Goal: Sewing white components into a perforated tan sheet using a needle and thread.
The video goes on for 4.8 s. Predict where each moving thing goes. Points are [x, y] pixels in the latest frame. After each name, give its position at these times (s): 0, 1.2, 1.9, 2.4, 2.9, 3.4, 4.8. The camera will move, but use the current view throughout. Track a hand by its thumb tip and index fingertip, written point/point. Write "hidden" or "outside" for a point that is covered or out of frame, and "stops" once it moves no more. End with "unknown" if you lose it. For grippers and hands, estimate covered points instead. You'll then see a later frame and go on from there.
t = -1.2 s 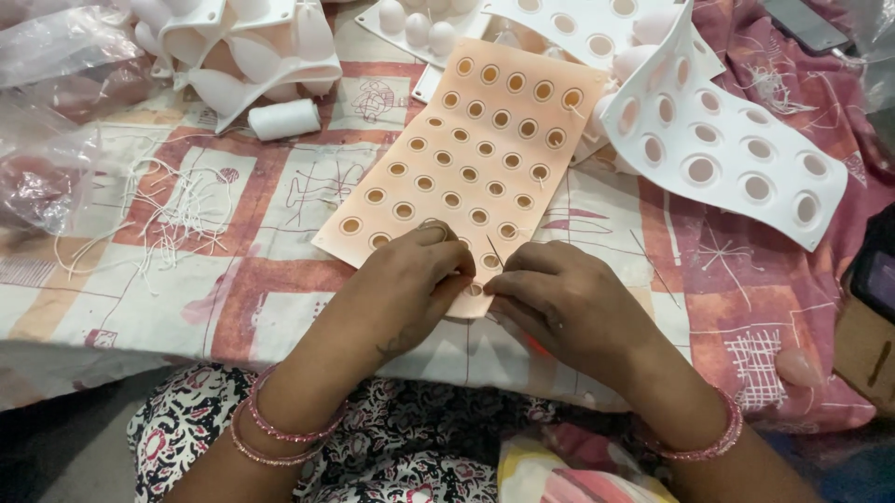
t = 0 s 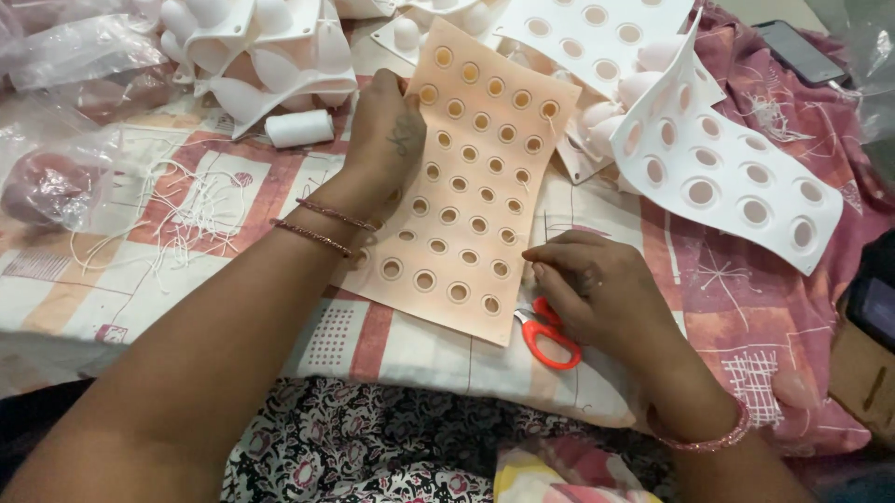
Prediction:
perforated tan silicone sheet: [459, 189] [437, 210] stops
long metal needle: hidden hidden hidden hidden hidden [549, 235] [535, 266]
left hand: [414, 93]/[405, 93] [486, 175]/[486, 178] [459, 184]/[449, 187] [415, 159]/[409, 160] [260, 142]/[248, 148] [345, 161]/[326, 145] [187, 219]/[165, 221]
right hand: [542, 272]/[530, 255] [532, 273]/[532, 258] [529, 271]/[528, 256] [531, 273]/[528, 258] [524, 271]/[524, 253] [544, 282]/[526, 250] [538, 274]/[533, 259]

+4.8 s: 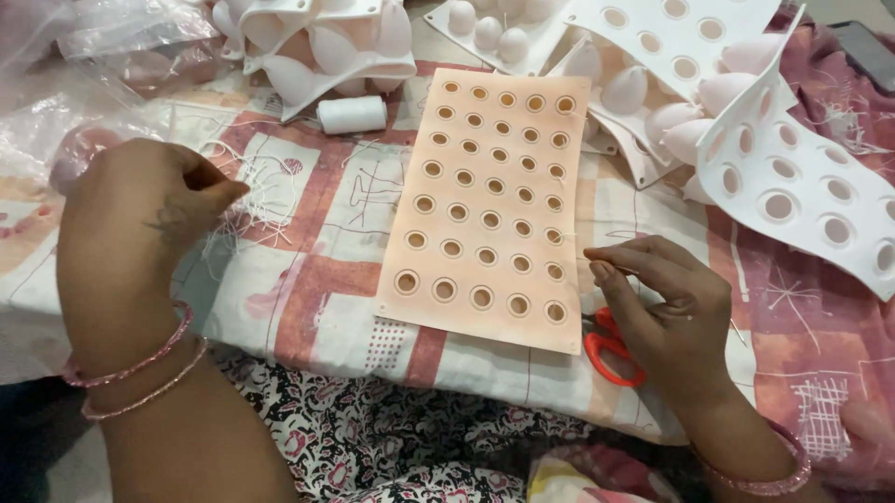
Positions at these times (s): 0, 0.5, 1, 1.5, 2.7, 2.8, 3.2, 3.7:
long metal needle: [598, 260] [613, 267] [608, 258] [593, 273] [567, 246] [568, 261] [576, 279] [582, 283]
short white thread piece: [252, 198] [276, 224] [497, 200] [598, 276] hidden hidden [608, 292] [605, 289]
left hand: [239, 193]/[216, 194] [264, 214]/[256, 215] [493, 197]/[482, 163] [593, 284]/[595, 267] [577, 251]/[604, 229] [569, 250]/[603, 224] [608, 296]/[595, 284] [599, 290]/[598, 278]
right hand: [602, 269]/[596, 253] [601, 267]/[595, 253] [606, 270]/[597, 244] [592, 299]/[666, 202] [659, 291]/[658, 272] [639, 302]/[648, 260] [615, 303]/[656, 254] [612, 302]/[618, 279]

